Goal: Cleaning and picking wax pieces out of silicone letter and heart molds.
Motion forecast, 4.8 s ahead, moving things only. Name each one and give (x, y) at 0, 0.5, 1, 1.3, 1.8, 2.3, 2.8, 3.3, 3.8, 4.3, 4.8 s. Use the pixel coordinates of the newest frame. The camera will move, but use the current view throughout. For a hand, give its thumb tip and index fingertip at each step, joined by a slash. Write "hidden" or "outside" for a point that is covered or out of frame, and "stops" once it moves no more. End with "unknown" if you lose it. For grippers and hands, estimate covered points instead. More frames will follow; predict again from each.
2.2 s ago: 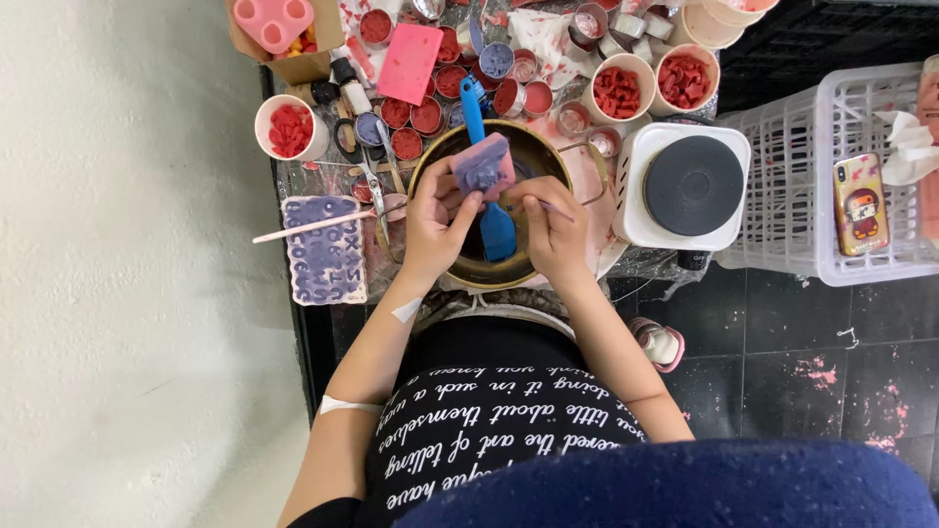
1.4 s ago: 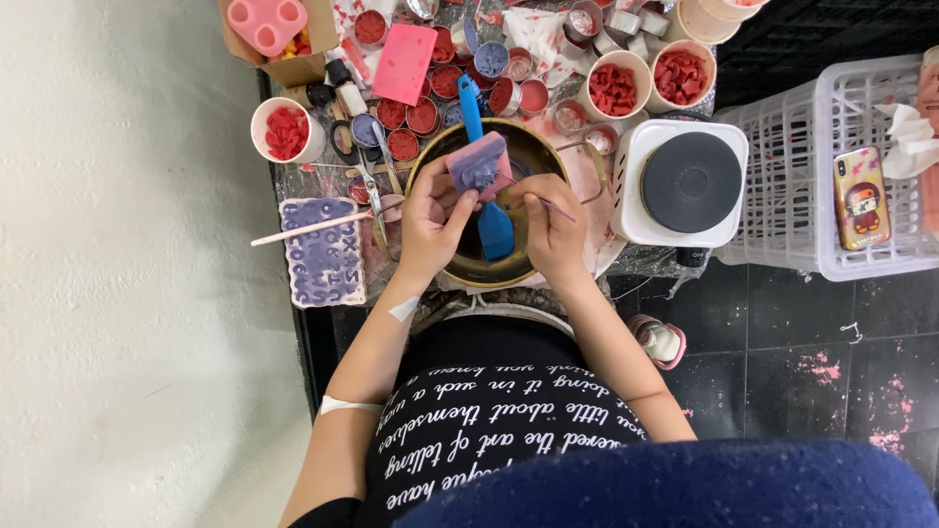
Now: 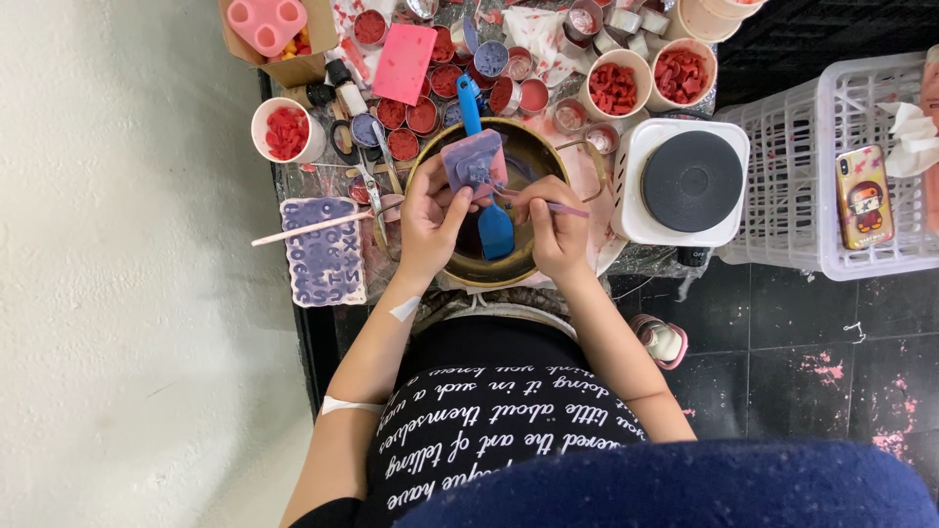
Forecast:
small pink heart mold with purple wax: (474, 164) (476, 167) (473, 166) (477, 170) (475, 170) (470, 169) (478, 172) (473, 169) (450, 160) (449, 160) (430, 159)
pink tweezers: (544, 202) (531, 211) (550, 201) (533, 211) (552, 203) (533, 211) (533, 210) (546, 204) (531, 204) stops
left hand: (465, 189)/(452, 152) (464, 192)/(458, 165) (460, 189)/(452, 156) (463, 192)/(457, 163) (460, 188)/(454, 158) (455, 189)/(449, 158) (461, 193)/(457, 163) (458, 189)/(453, 158) (441, 183)/(425, 149) (438, 184)/(425, 150) (422, 182)/(409, 153)
right hand: (533, 197)/(519, 202) (515, 200)/(505, 201) (541, 196)/(524, 198) (518, 201)/(508, 202) (543, 200)/(525, 204) (520, 207)/(509, 213) (515, 201)/(508, 207) (533, 201)/(520, 210) (515, 201)/(506, 195) (519, 198)/(506, 190) (515, 206)/(497, 195)

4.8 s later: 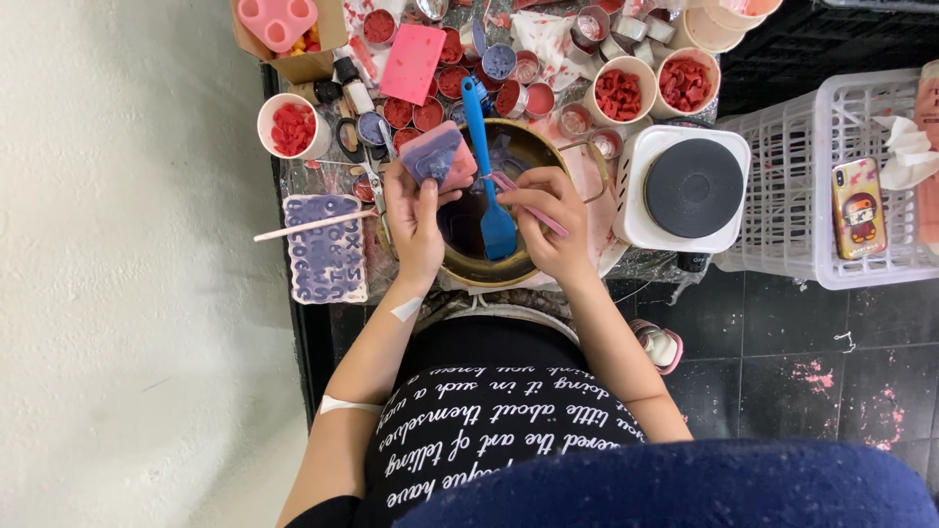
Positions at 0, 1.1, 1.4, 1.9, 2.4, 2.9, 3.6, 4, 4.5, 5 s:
small pink heart mold with purple wax: (437, 158) (436, 162) (437, 161) (442, 161) (444, 160) (443, 161) (446, 163) (442, 163) (443, 166) (456, 163)
left hand: (428, 182)/(416, 152) (424, 181)/(412, 151) (424, 180)/(415, 153) (430, 178)/(424, 151) (429, 176)/(423, 150) (430, 178)/(423, 151) (432, 181)/(424, 150) (429, 179)/(423, 152) (431, 181)/(423, 149) (451, 184)/(435, 155)
right hand: (521, 207)/(503, 196) (524, 195)/(519, 183) (518, 196)/(516, 191) (513, 199)/(509, 195) (517, 193)/(514, 186) (520, 192)/(514, 188) (513, 191)/(509, 184) (520, 190)/(512, 179) (519, 188)/(510, 179) (508, 200)/(509, 183)

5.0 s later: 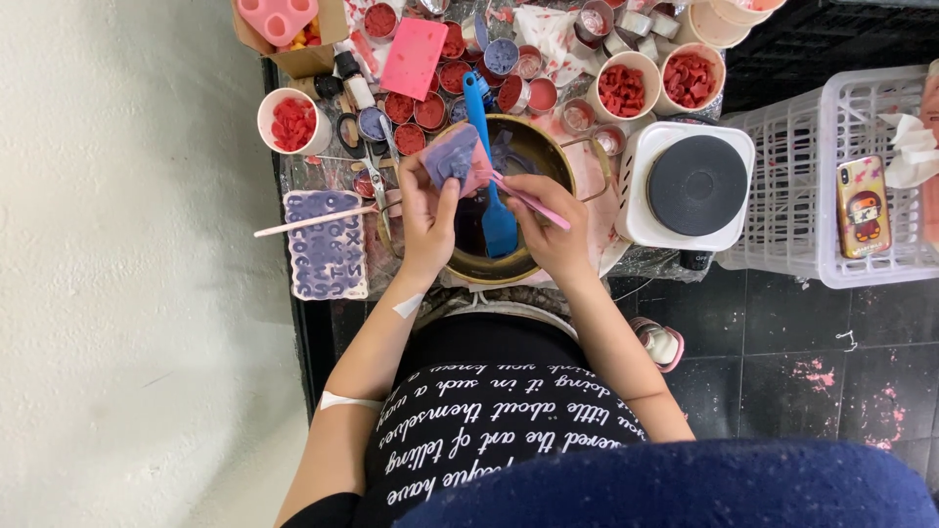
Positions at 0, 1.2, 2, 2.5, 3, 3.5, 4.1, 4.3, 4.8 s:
small pink heart mold with purple wax: (458, 160) (480, 174) stops
left hand: (452, 181)/(437, 152) (470, 185)/(462, 163) (470, 186)/(460, 161) (467, 184)/(456, 159) (477, 189)/(461, 168) (480, 195)/(462, 170) (473, 191)/(456, 166) stops
right hand: (510, 198)/(511, 180) (518, 194)/(518, 188) (524, 193)/(521, 188) (530, 191)/(524, 190) (528, 185)/(527, 181) (525, 183)/(524, 182) (524, 188)/(523, 187) stops

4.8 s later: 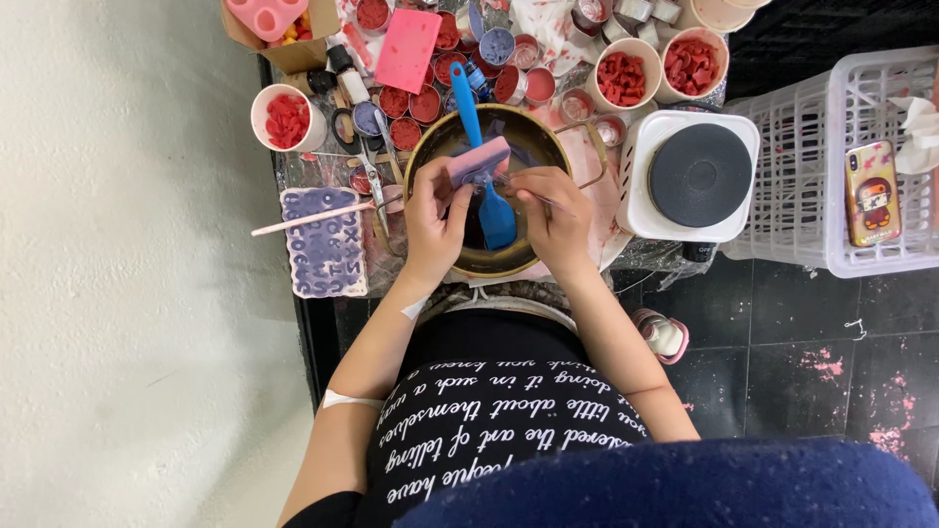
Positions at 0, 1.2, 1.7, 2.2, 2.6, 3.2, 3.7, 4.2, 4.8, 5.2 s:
small pink heart mold with purple wax: (478, 164) (445, 153) (447, 153) (484, 173) (487, 176) (475, 170) (489, 183) (483, 180) stops
pink tweezers: (538, 198) (565, 193) (553, 193) (537, 183) (548, 184) (528, 195) (550, 215) (543, 217) stops
left hand: (469, 189)/(454, 163) (439, 175)/(424, 146) (439, 176)/(424, 146) (474, 192)/(463, 162) (474, 194)/(463, 165) (460, 185)/(454, 157) (467, 190)/(472, 162) (483, 195)/(467, 157) stops
right hand: (518, 185)/(518, 182) (550, 182)/(542, 177) (546, 179)/(534, 192) (498, 189)/(517, 158) (527, 169)/(520, 167) (505, 184)/(513, 178) (513, 186)/(520, 189) (511, 186)/(509, 180) (502, 192)/(506, 185) (504, 191)/(508, 184)

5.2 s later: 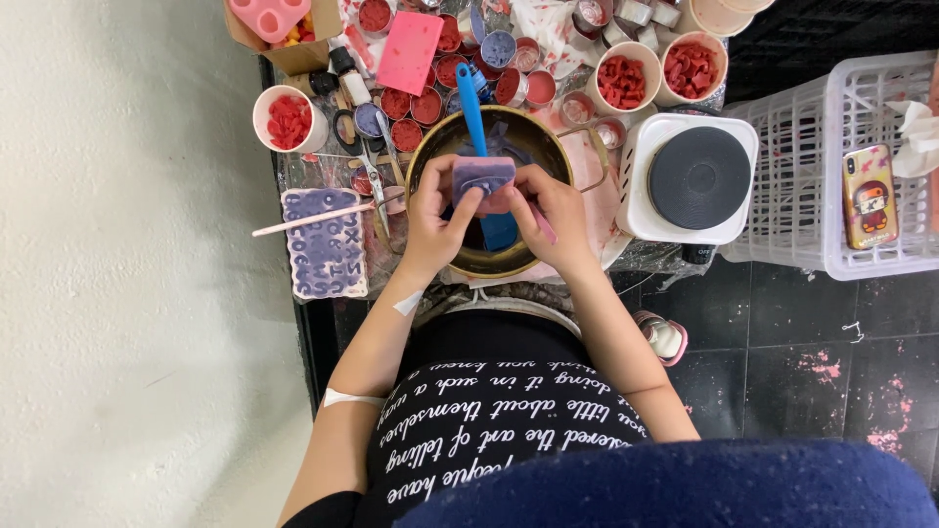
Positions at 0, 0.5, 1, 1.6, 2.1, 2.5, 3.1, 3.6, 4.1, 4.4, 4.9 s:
small pink heart mold with purple wax: (483, 183) (479, 185) (481, 183) (483, 183) (486, 181) (475, 173) (486, 184) (474, 177) (316, 186) (304, 203) (390, 114)
pink tweezers: (540, 220) (537, 220) (537, 220) (540, 221) (542, 217) (545, 214) (532, 219) (534, 228) (536, 238) (547, 248) (548, 253)
left hand: (478, 191)/(467, 162) (480, 190)/(465, 167) (481, 187)/(466, 161) (485, 191)/(468, 159) (476, 190)/(470, 157) (463, 181)/(455, 151) (480, 199)/(469, 170) (469, 184)/(457, 156) (302, 187)/(290, 161) (300, 210)/(286, 185) (383, 135)/(369, 95)
right hand: (506, 190)/(509, 183) (503, 192)/(506, 185) (503, 190)/(508, 183) (505, 190)/(510, 184) (512, 183)/(510, 179) (519, 176)/(526, 184) (500, 196)/(516, 193) (501, 201)/(511, 194) (504, 219)/(508, 220) (507, 247)/(513, 238) (509, 236)/(525, 233)

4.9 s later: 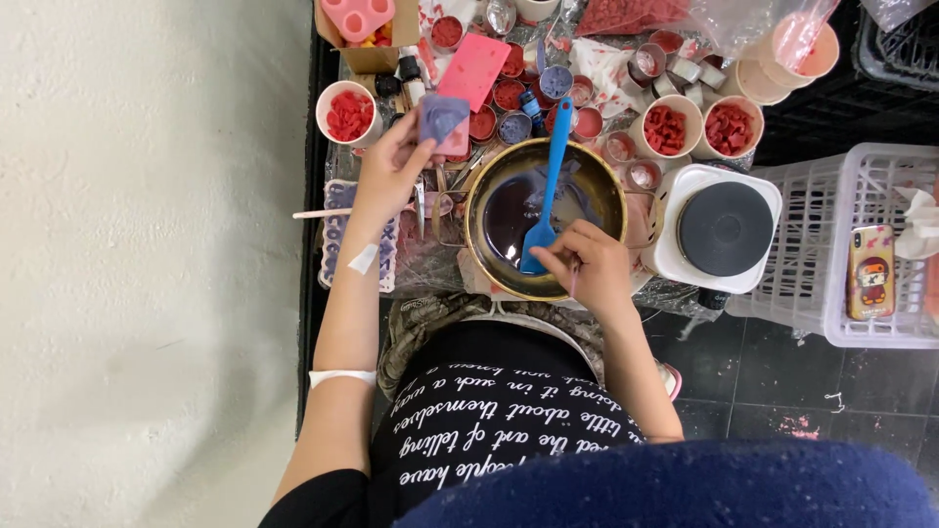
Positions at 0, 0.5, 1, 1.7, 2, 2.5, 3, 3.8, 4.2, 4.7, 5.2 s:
small pink heart mold with purple wax: (443, 125) (451, 84) (453, 94) stops
pink tweezers: (574, 273) (570, 270) (571, 250) (603, 220) (615, 223) (608, 231) (603, 232) (584, 227) (593, 227) (594, 222) (604, 209)
letter mold with purple wax: (358, 236) (358, 236) (358, 236) (358, 236) (358, 236) (362, 235) (359, 243) (508, 229) (522, 225) (480, 181) (531, 172)
long pale pink spoon: (373, 210) (373, 210) (373, 210) (384, 174) (381, 172) (384, 180) stops
left hand: (430, 143)/(423, 105) (442, 105)/(425, 63) (363, 217)/(363, 196) (378, 174)/(378, 162) (410, 198)/(405, 181) (371, 214)/(319, 175) (350, 210)/(335, 196) (521, 224)/(528, 201) (537, 220)/(543, 196) (471, 168)/(462, 142) (460, 173)/(459, 161)
right hand: (539, 252)/(554, 252) (534, 252)/(539, 244) (541, 232)/(538, 212) (603, 211)/(576, 188) (609, 209)/(597, 209) (602, 218)/(596, 214) (593, 219)/(585, 217) (545, 225)/(545, 208) (560, 220)/(562, 207) (569, 215)/(567, 209) (591, 196)/(602, 203)

